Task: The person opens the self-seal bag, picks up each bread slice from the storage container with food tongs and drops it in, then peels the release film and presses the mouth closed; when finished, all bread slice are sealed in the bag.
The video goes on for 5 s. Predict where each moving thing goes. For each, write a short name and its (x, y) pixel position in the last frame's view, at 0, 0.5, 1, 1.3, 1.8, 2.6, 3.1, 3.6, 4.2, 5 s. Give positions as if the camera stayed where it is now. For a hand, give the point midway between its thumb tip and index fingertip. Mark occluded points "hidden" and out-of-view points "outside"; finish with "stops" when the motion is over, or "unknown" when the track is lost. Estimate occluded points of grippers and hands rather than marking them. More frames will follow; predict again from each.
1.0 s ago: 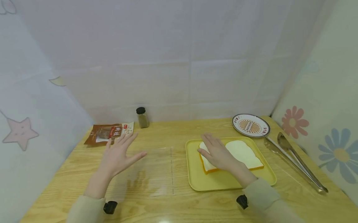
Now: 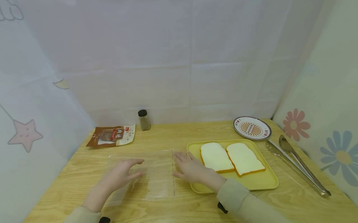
left hand: (140, 167) (142, 173) (143, 173) (144, 175) (143, 174) (142, 171) (141, 174) (140, 172) (141, 170) (143, 171)
right hand: (168, 163) (164, 171) (162, 174) stops

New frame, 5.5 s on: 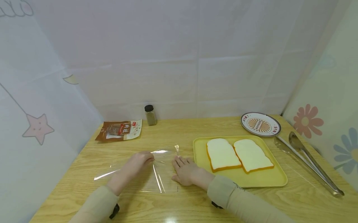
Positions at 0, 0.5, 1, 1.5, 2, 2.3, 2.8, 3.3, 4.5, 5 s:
left hand: (150, 161) (150, 162) (153, 168) (150, 167) (152, 162) (153, 163) (154, 158) (153, 162) (156, 164) (157, 164)

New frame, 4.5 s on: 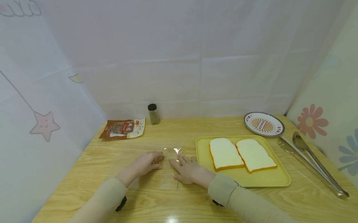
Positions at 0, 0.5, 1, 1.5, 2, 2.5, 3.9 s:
left hand: (159, 162) (160, 163) (154, 149) (147, 152) (146, 153) (148, 157) (148, 156)

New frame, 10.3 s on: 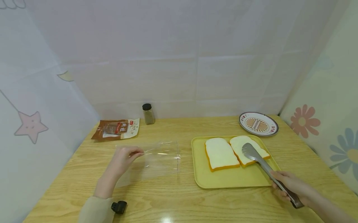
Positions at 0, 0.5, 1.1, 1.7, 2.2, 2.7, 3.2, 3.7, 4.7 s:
metal food tongs: (269, 172) (273, 172) (279, 168) (238, 165) (220, 162) (207, 163) (196, 162) (185, 161) (172, 161)
white bread slice with orange crust: (249, 151) (250, 150) (249, 146) (206, 155) (187, 160) (176, 162) (165, 162) (156, 162) (144, 163)
right hand: (265, 178) (267, 176) (273, 173) (239, 171) (219, 166) (206, 166) (195, 164) (185, 164) (171, 163)

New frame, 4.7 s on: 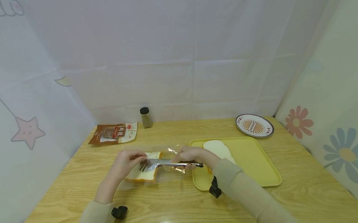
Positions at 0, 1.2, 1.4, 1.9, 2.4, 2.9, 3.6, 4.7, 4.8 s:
metal food tongs: (171, 164) (170, 161) (172, 160) (177, 159) (188, 157) (201, 155) (235, 164) (265, 188) (264, 189)
right hand: (169, 166) (168, 163) (170, 162) (177, 160) (187, 159) (200, 159) (232, 168) (269, 203) unknown

